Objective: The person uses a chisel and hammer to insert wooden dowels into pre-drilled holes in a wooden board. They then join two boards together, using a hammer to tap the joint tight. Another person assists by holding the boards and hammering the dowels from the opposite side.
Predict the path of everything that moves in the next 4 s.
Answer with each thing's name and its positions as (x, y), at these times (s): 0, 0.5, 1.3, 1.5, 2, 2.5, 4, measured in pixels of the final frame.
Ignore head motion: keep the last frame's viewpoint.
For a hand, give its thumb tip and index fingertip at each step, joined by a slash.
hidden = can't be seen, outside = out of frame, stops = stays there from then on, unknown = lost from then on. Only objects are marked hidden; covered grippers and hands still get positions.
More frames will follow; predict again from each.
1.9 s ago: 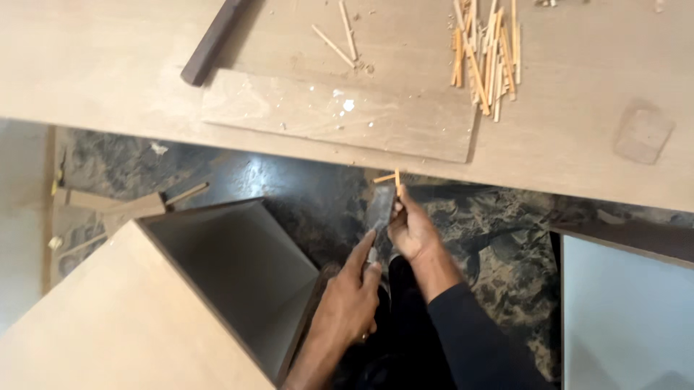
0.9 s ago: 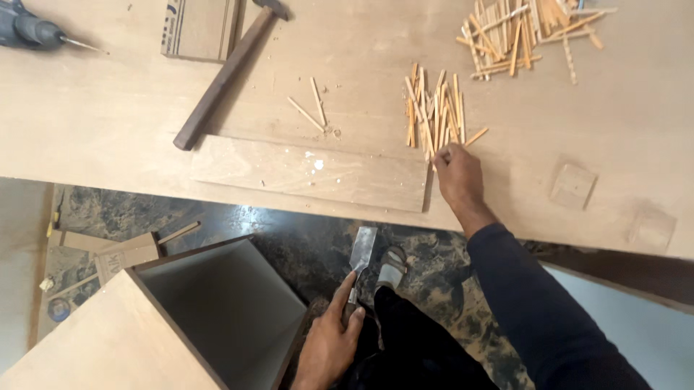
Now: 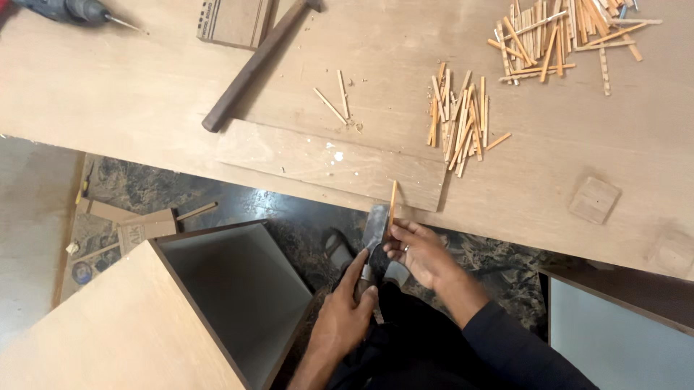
metal chisel: (371, 245) (354, 221) (390, 253) (394, 248) (393, 239) (385, 242) (265, 169)
thin wooden dowel: (393, 206) (378, 199) (391, 229) (389, 225) (391, 221) (391, 221) (374, 222)
left hand: (374, 290)/(362, 250) (346, 254)/(346, 227) (387, 291)/(376, 258) (391, 285)/(379, 256) (386, 273)/(376, 249) (382, 268)/(372, 243) (277, 207)/(250, 191)
right hand: (395, 229)/(387, 225) (386, 219)/(379, 216) (396, 249)/(389, 249) (394, 243)/(388, 243) (395, 241)/(387, 239) (395, 241)/(390, 244) (376, 246)/(373, 244)

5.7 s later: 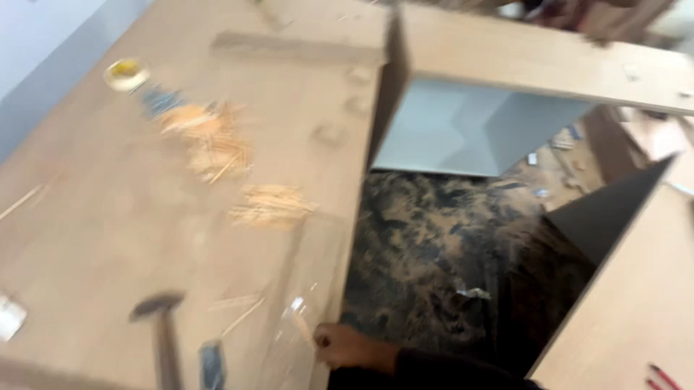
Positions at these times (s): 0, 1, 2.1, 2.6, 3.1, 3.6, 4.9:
hammer with a dark wooden handle: (168, 363) (310, 194) (568, 48) (587, 47) (585, 44) (593, 37) (583, 39)
thin wooden dowel: (307, 334) (459, 255) (587, 136) (624, 60) (604, 38) stops
left hand: (253, 365)/(223, 364) (401, 226)/(381, 226) (562, 60)/(553, 59) (589, 56)/(577, 52) (589, 51)/(581, 46) (596, 41)/(588, 37) (586, 43)/(578, 38)
right hand: (323, 354)/(324, 348) (470, 261)/(470, 265) (587, 137)/(580, 139) (632, 58)/(630, 60) (613, 38)/(614, 36) stops

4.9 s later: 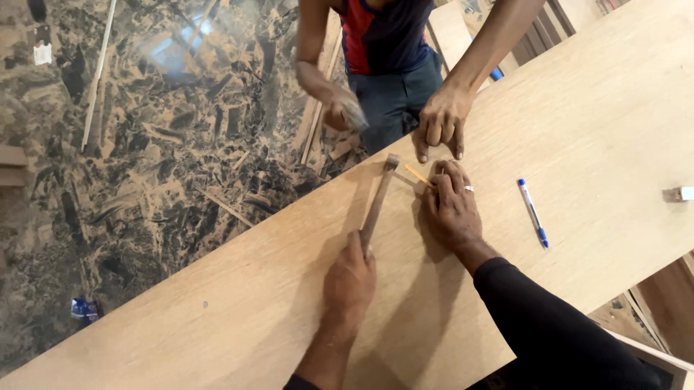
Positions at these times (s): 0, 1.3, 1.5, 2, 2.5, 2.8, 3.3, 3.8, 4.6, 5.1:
hammer with a dark wooden handle: (369, 225) (317, 221) (316, 221) (317, 222) (318, 223) (321, 221) (320, 217) stops
thin wooden dowel: (421, 178) (391, 231) (386, 240) stops
left hand: (372, 250)/(356, 230) (321, 227)/(312, 210) (321, 226)/(312, 211) (324, 227)/(313, 211) (314, 227)/(312, 213) (320, 227)/(312, 217) (322, 224)/(310, 213) (320, 226)/(310, 216) (322, 224)/(308, 215) (322, 224)/(308, 209)
right hand: (429, 189)/(433, 179) (335, 209)/(336, 198) (334, 203)/(339, 198) (332, 213)/(343, 198) (331, 213)/(340, 201) (331, 212)/(342, 197) (331, 209)/(342, 196) (326, 217)/(342, 195) (329, 213)/(342, 196) (330, 208)/(340, 193)

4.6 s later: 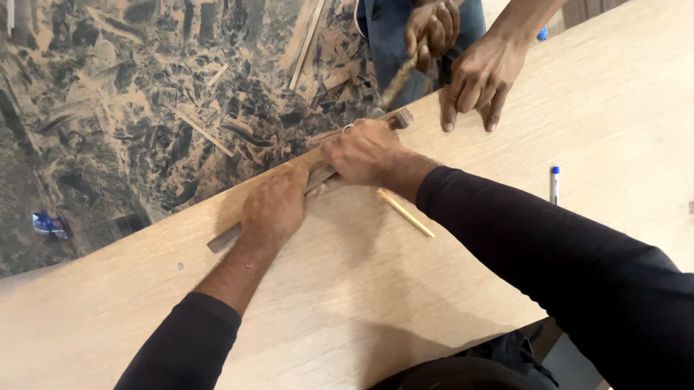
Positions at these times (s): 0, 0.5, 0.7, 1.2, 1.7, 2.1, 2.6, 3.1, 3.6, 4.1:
hammer with a dark wooden handle: (313, 180) (312, 178) (312, 178) (315, 174) (313, 175) (311, 176) (313, 176) (323, 228) stops
left hand: (317, 189)/(300, 176) (317, 189)/(300, 168) (316, 189)/(299, 172) (315, 189)/(301, 164) (318, 187)/(301, 167) (317, 188)/(300, 163) (316, 192)/(303, 170) (330, 228)/(316, 220) stops
right hand: (326, 178)/(343, 158) (328, 171)/(341, 153) (327, 176)/(341, 155) (327, 173)/(339, 153) (327, 170)/(339, 153) (326, 172)/(338, 154) (330, 184)/(342, 163) (367, 186)/(350, 168) (367, 117)/(368, 105) (353, 114)/(388, 107)

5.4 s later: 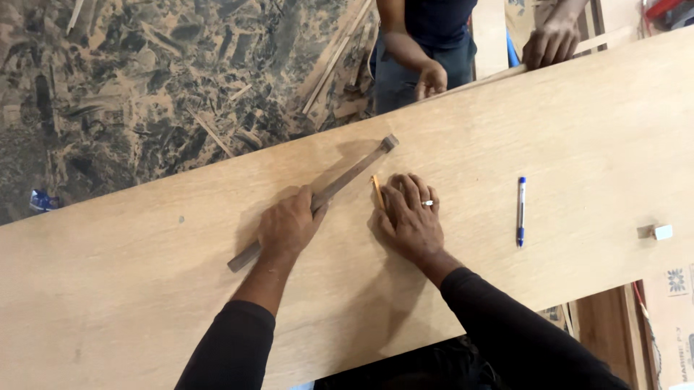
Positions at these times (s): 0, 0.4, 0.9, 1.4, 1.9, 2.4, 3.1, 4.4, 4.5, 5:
hammer with a dark wooden handle: (319, 200) (319, 201) (327, 187) (354, 147) (352, 150) (352, 152) (369, 147) (379, 133) (380, 132) (354, 133)
left hand: (327, 205)/(308, 196) (327, 207)/(308, 195) (337, 195)/(321, 179) (365, 160)/(349, 140) (362, 159)/(347, 140) (361, 159)/(345, 142) (374, 162)/(366, 146) unknown
right hand: (380, 214)/(386, 185) (378, 216)/(386, 187) (373, 220)/(388, 185) (374, 218)/(390, 184) (373, 219)/(390, 183) (372, 219)/(390, 183) (380, 226)/(401, 194) (443, 237)/(462, 205) (405, 225)/(426, 193) (369, 169)/(376, 140)

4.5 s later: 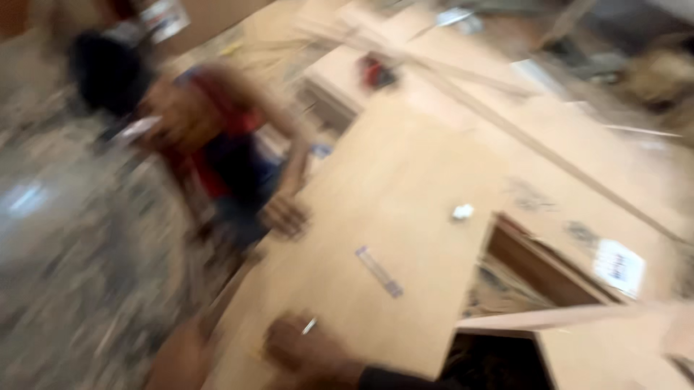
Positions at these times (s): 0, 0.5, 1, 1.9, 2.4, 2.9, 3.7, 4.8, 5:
hammer with a dark wooden handle: (215, 312) (194, 330) (203, 339) stops
left hand: (227, 316)/(214, 305) (201, 337)/(185, 327) (217, 333)/(195, 343) (214, 332)/(195, 349) stops
right hand: (278, 380)/(280, 334) (220, 356)/(208, 328) (165, 320)/(194, 314) (172, 316)/(198, 313) (171, 315)/(198, 312) (172, 315)/(197, 312) (170, 316)/(193, 312) stops

